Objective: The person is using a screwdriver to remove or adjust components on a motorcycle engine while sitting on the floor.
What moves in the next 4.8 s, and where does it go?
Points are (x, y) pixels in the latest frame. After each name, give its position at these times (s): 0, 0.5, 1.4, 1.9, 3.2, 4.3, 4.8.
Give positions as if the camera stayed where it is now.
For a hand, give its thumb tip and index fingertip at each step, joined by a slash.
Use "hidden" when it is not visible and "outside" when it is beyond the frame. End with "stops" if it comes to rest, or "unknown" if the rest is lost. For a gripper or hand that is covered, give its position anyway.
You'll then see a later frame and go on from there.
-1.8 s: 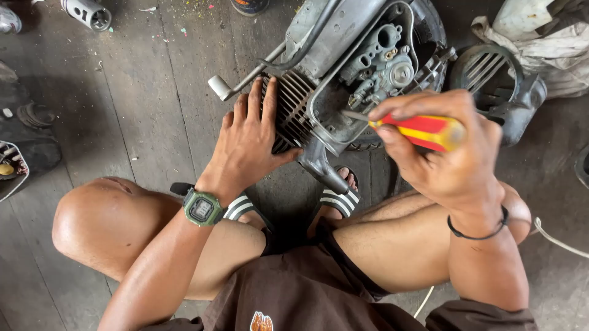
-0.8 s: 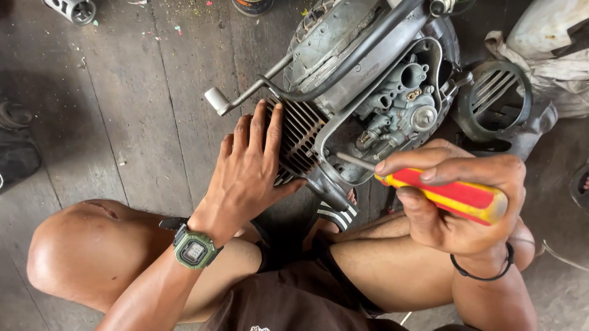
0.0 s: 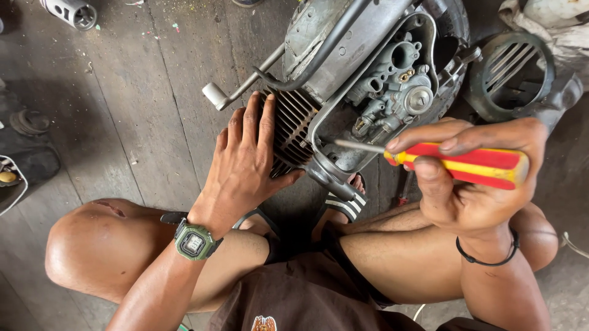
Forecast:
red and yellow screwdriver: (423, 159) (437, 180) (442, 171) (430, 198) (479, 182) (467, 176) (450, 185)
scooter engine with wheel: (373, 77) (375, 74) (372, 72) (371, 70) (393, 68) (366, 61) (365, 61)
left hand: (298, 176)/(268, 94) (297, 173)/(264, 92) (296, 171)/(261, 90) (294, 171)/(261, 89) (327, 177)/(314, 174) (293, 160)/(259, 77) (291, 159)/(257, 77)
right hand: (421, 161)/(468, 142) (445, 183)/(480, 173) (453, 161)/(484, 160) (439, 197)/(436, 197) (557, 201)/(564, 167) (501, 189)/(525, 168) (467, 199)/(426, 181)

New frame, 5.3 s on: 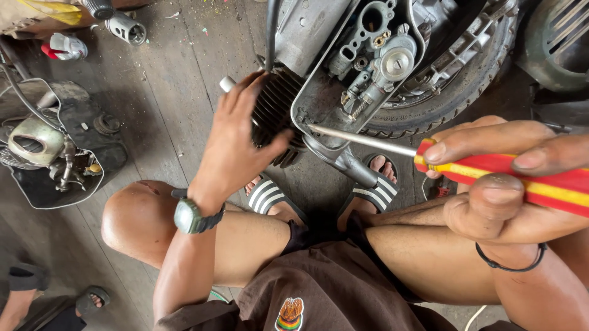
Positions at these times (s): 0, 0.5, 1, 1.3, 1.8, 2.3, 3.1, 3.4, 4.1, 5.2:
red and yellow screwdriver: (451, 162) (434, 115) (452, 73) (429, 81) (416, 77) (417, 82) (441, 119) (447, 148) (442, 187) (440, 148)
scooter engine with wheel: (367, 44) (362, 46) (362, 46) (362, 46) (367, 51) stops
left hand: (288, 137)/(264, 76) (301, 146)/(298, 147) (288, 131)/(286, 132) (269, 126)/(261, 101) (304, 154)/(258, 86) stops
right hand: (507, 197)/(536, 155) (400, 147)/(453, 85) (370, 113)/(399, 83) (349, 119)/(354, 116) (342, 119)/(361, 98) (338, 117)/(351, 106) (352, 132)/(386, 120) (360, 141)/(395, 159) (359, 162)/(382, 157) (355, 137)/(393, 130)

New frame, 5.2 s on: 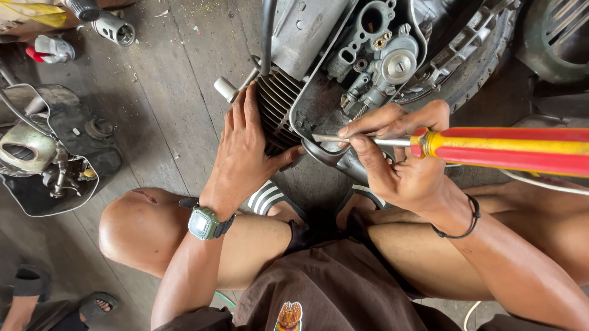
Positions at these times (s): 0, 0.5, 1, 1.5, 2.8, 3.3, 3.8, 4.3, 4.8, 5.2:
red and yellow screwdriver: (446, 145) (454, 130) (432, 85) (439, 98) (333, 59) (312, 54) (350, 65) (340, 50) (407, 85) (410, 121)
right hand: (355, 137)/(394, 129) (363, 136)/(403, 125) (350, 125)/(382, 101) (341, 113)/(370, 105) (318, 116)/(324, 89) (308, 113)/(315, 65) (317, 114)/(323, 102) (307, 115)/(323, 82) (316, 95)/(342, 90) (318, 110)/(355, 100)

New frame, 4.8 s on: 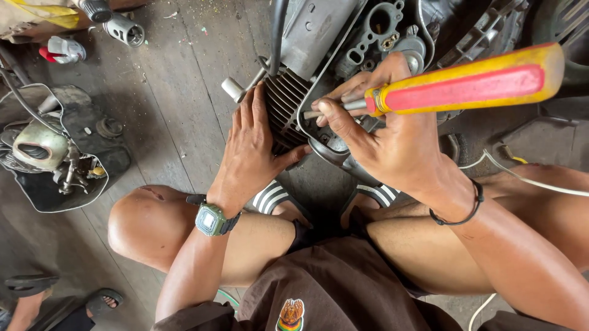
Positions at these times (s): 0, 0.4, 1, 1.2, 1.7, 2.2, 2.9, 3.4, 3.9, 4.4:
red and yellow screwdriver: (414, 95) (416, 130) (406, 124) (399, 150) (383, 192) (403, 190) (403, 182) (397, 183) (398, 170) (400, 167)
scooter engine with wheel: (373, 46) (371, 44) (364, 40) (362, 37) (364, 39) (367, 42) (364, 38) stops
right hand: (323, 103)/(349, 99) (325, 118)/(363, 110) (322, 117)/(355, 106) (318, 126)/(353, 121) (321, 147)/(340, 161) (337, 156)/(350, 152) (335, 148)/(365, 146) (334, 150)/(357, 151) (330, 140)/(358, 137) (331, 142)/(355, 138)

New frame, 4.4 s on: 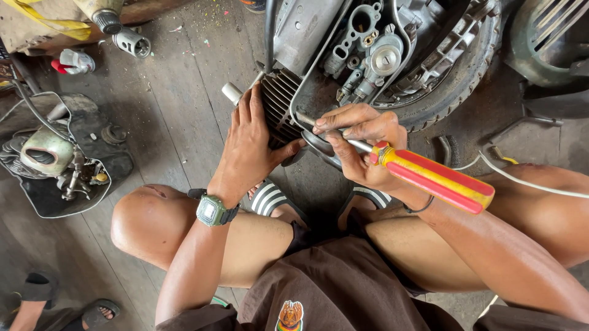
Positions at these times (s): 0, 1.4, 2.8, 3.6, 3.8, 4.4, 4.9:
red and yellow screwdriver: (394, 160) (392, 155) (394, 162) (396, 156) (406, 153) (432, 102) (420, 106)
left hand: (303, 145)/(258, 83) (303, 144)/(257, 82) (302, 144)/(258, 80) (302, 144)/(259, 81) (303, 144)/(258, 80) (293, 135)/(284, 128) (286, 115)/(278, 114)
right hand: (329, 138)/(351, 132) (325, 132)/(352, 124) (329, 141)/(355, 137) (329, 136)/(356, 130) (336, 135)/(362, 128) (339, 118)/(375, 103) (325, 115)/(331, 103)

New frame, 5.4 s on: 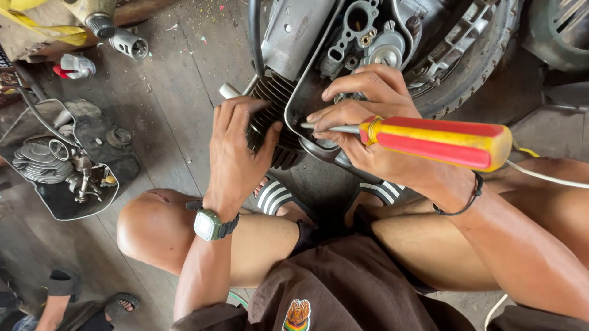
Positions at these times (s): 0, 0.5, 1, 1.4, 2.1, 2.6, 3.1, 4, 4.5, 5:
red and yellow screwdriver: (396, 134) (369, 147) (385, 132) (378, 142) (381, 120) (376, 116) (374, 113) (391, 116) (447, 85) (408, 89)
scooter engine with wheel: (353, 43) (350, 45) (350, 42) (349, 44) (347, 46) (340, 37) (335, 49) (353, 35) (345, 30) (354, 31)
left hand: (273, 127)/(266, 103) (290, 137)/(250, 87) (289, 135)/(251, 87) (291, 136)/(251, 87) (290, 139)/(249, 91) (289, 138)/(240, 95) (291, 138)/(245, 97) (296, 132)/(250, 87) (298, 128)/(250, 83) (300, 134)/(255, 84)
right hand: (320, 131)/(321, 130) (333, 130)/(316, 130) (328, 123)/(315, 129) (335, 132)/(318, 129) (315, 120)/(307, 126) (315, 125)/(306, 129) (295, 133)/(304, 131) (320, 114)/(313, 117) (337, 84)/(344, 80) (322, 94)/(325, 80)

